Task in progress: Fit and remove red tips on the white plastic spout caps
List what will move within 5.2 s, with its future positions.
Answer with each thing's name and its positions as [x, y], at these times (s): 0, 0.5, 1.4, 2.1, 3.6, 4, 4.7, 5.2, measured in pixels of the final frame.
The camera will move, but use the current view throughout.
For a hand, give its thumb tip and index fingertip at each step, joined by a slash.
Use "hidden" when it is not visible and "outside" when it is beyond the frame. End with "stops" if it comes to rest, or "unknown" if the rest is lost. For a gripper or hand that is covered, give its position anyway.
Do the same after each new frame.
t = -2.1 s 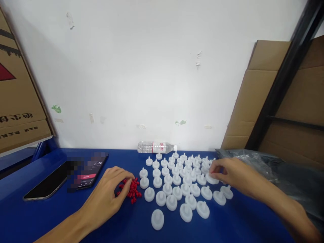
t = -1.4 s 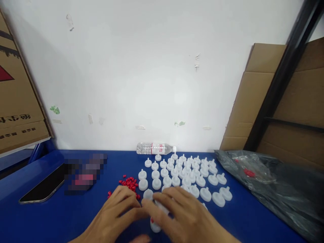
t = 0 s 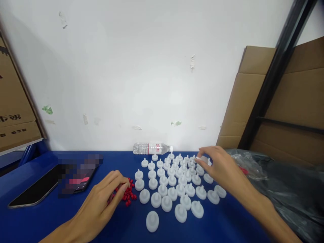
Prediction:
left hand: [127, 185]/[128, 194] [129, 185]/[135, 183] [129, 185]/[133, 184] [123, 177]/[128, 166] [121, 176]/[128, 170] stops
right hand: [198, 158]/[199, 159] [210, 178]/[210, 180] [208, 162]/[210, 166] [192, 157]/[191, 158] [169, 195]/[177, 208] [169, 196]/[179, 209] [168, 198]/[179, 210] [168, 199]/[179, 211]

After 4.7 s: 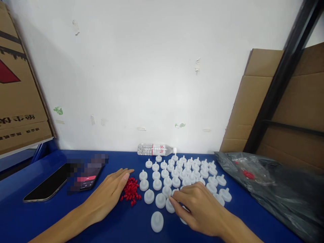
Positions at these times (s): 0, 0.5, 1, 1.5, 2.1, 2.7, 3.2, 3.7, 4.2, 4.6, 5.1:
left hand: [127, 176]/[133, 170] [128, 175]/[133, 171] [128, 176]/[134, 171] [128, 176]/[133, 170] [128, 175]/[132, 164] [114, 183]/[125, 163] [114, 192]/[128, 180] [120, 183]/[128, 177] [120, 174]/[128, 177] [121, 174]/[128, 178] [124, 177]/[129, 181]

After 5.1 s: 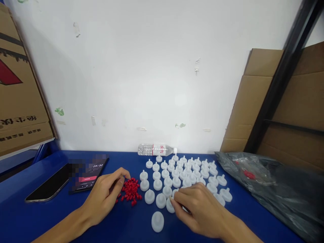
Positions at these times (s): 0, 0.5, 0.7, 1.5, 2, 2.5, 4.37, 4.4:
white plastic spout cap: [157, 221] [157, 221] [157, 222] [155, 214] [158, 209] [157, 214] [144, 230] [144, 230]
left hand: [124, 177]/[129, 182] [131, 198]/[127, 210] [133, 204]/[132, 208] [134, 204]/[140, 207] [143, 220]/[150, 222] [148, 224]/[150, 228] unknown
right hand: [174, 200]/[184, 213] [167, 207]/[164, 209] [159, 219]/[159, 214] [161, 214]/[157, 214] [161, 213]/[155, 214] [158, 216]/[155, 220] [148, 234]/[148, 242] [149, 232]/[147, 240]

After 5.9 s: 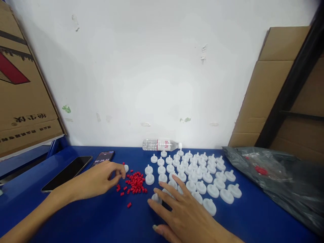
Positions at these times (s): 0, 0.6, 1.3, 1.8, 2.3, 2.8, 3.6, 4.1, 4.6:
white plastic spout cap: [156, 198] [161, 212] [162, 208] [160, 214] [158, 221] [156, 227] [114, 176] hidden hidden
small red tip: hidden hidden [153, 203] [151, 211] hidden hidden hidden hidden hidden
left hand: [122, 175]/[124, 180] [125, 174]/[123, 178] [154, 203]/[155, 204] [148, 210]/[151, 218] [147, 217]/[148, 229] unknown
right hand: [154, 231]/[149, 203] [155, 223]/[155, 209] [158, 215]/[153, 217] [154, 224]/[156, 227] [154, 226]/[156, 234] [153, 222]/[155, 235] [167, 197]/[164, 195] [161, 206]/[161, 195] [162, 207]/[159, 199]

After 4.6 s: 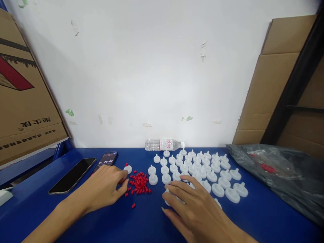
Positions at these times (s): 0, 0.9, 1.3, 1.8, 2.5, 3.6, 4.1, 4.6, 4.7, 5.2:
white plastic spout cap: [169, 198] [164, 215] [165, 210] [165, 210] [164, 212] [163, 218] [162, 220] [125, 190] [123, 182] hidden
left hand: [126, 180]/[119, 191] [157, 204]/[160, 215] [155, 206]/[159, 207] [154, 203]/[150, 219] [153, 206]/[143, 225] [148, 225]/[153, 229] [153, 223]/[152, 236] [121, 180]/[117, 195] [122, 172]/[115, 185] [124, 175]/[122, 178]
right hand: [166, 207]/[163, 200] [154, 234]/[160, 225] [156, 227]/[160, 220] [157, 225]/[161, 220] [165, 213]/[166, 221] [163, 222]/[165, 231] [162, 224]/[166, 236] [166, 202]/[166, 200] [172, 191]/[170, 187] [170, 191]/[173, 188]

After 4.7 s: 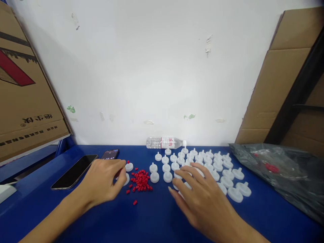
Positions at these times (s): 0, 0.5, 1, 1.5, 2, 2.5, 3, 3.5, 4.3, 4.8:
white plastic spout cap: [178, 183] [178, 183] [178, 183] [175, 191] [172, 208] [169, 200] [167, 203] [165, 214] [126, 153] [122, 158]
small red tip: hidden hidden hidden hidden hidden [154, 196] [156, 203] [155, 214] hidden hidden
left hand: [123, 169]/[116, 182] [125, 172]/[123, 175] [131, 189]/[126, 193] [129, 183]/[125, 190] [140, 185]/[145, 187] [147, 198]/[157, 195] [151, 205]/[160, 198] [149, 213]/[156, 221] [124, 155]/[127, 154] [119, 156]/[123, 157]
right hand: [174, 189]/[172, 185] [172, 189]/[175, 186] [172, 191]/[175, 189] [172, 194]/[171, 195] [166, 212]/[167, 207] [176, 200]/[165, 201] [172, 210]/[171, 220] [173, 216]/[171, 233] [174, 192]/[170, 190] [174, 190]/[174, 192]

